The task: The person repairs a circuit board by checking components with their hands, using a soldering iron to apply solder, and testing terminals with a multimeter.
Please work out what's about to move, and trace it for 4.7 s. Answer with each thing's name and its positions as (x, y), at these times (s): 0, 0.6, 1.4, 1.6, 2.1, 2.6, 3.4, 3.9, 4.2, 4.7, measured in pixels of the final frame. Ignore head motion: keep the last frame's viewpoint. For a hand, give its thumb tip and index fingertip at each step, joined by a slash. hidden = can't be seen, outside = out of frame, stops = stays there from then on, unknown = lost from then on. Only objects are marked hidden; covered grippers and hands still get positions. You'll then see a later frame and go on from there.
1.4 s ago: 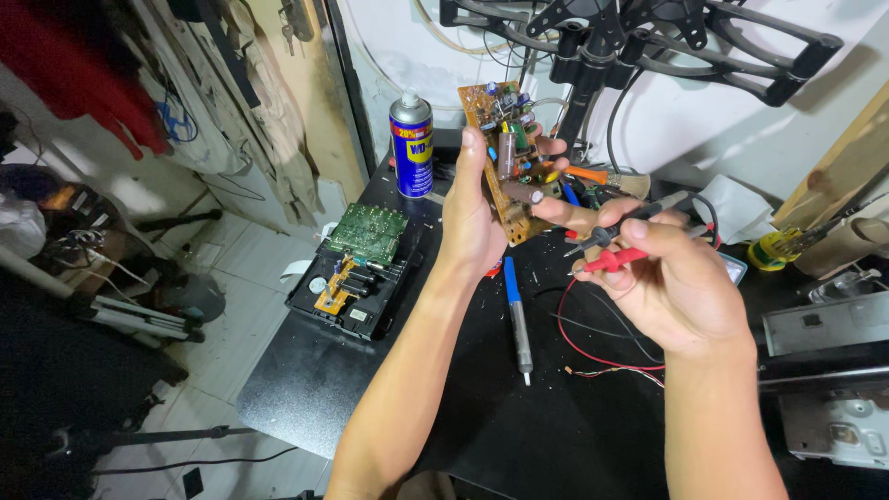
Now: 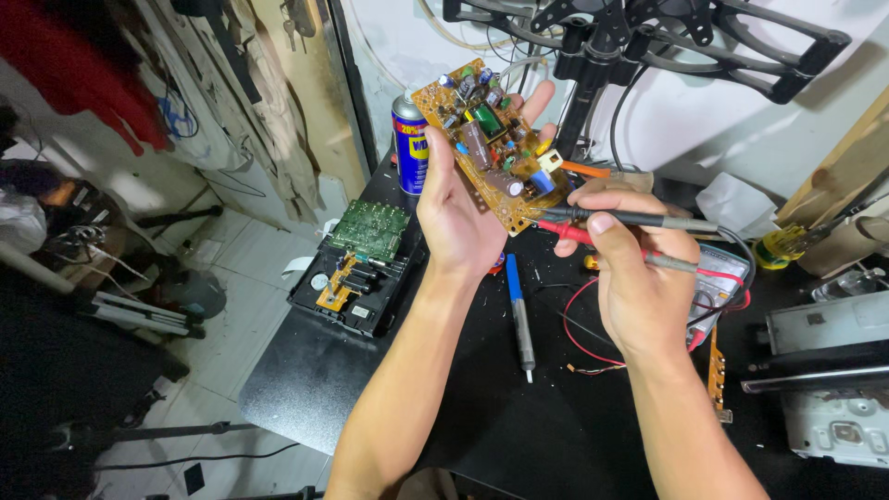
yellow-brown circuit board: (489, 147) (503, 136) (507, 144) (511, 147) (507, 147) (488, 143) (498, 150) (526, 166) stops
red and black multimeter probes: (622, 232) (612, 225) (601, 236) (604, 240) (607, 241) (569, 260) (646, 222) (645, 219) (652, 219) (662, 218)
left hand: (425, 128)/(508, 103) (449, 129)/(493, 88) (444, 145)/(500, 94) (447, 146)/(506, 96) (443, 145)/(503, 98) (428, 139)/(489, 93) (442, 124)/(509, 99) (475, 134)/(552, 116) (479, 131)/(559, 114) (483, 134)/(563, 120)
right hand: (597, 222)/(591, 204) (600, 208)/(587, 194) (589, 218)/(586, 197) (586, 218)/(578, 198) (591, 221)/(584, 202) (539, 251)/(529, 238) (628, 207)/(624, 189) (627, 206)/(622, 189) (635, 205)/(634, 186) (645, 203)/(639, 186)

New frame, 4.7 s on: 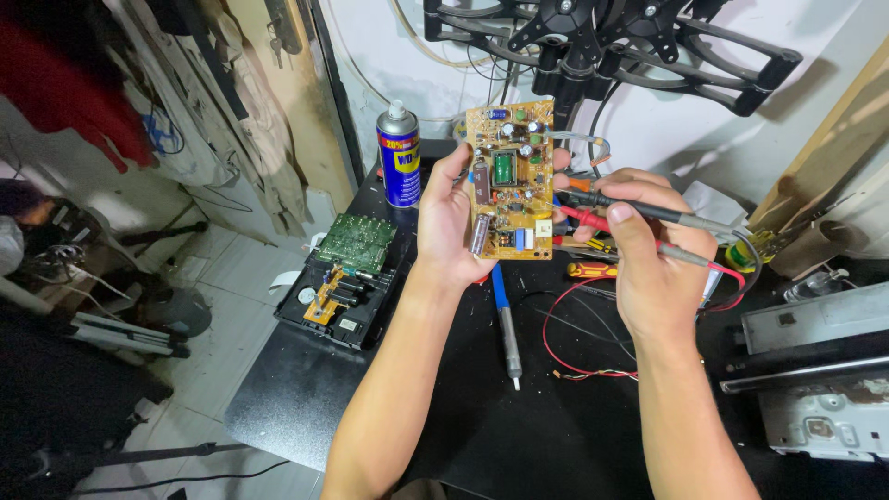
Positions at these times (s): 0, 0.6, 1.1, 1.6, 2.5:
left hand: (462, 144)/(538, 130) (463, 143)/(539, 130) (465, 146)/(544, 136) (470, 150)/(548, 145) (468, 157)/(526, 155)

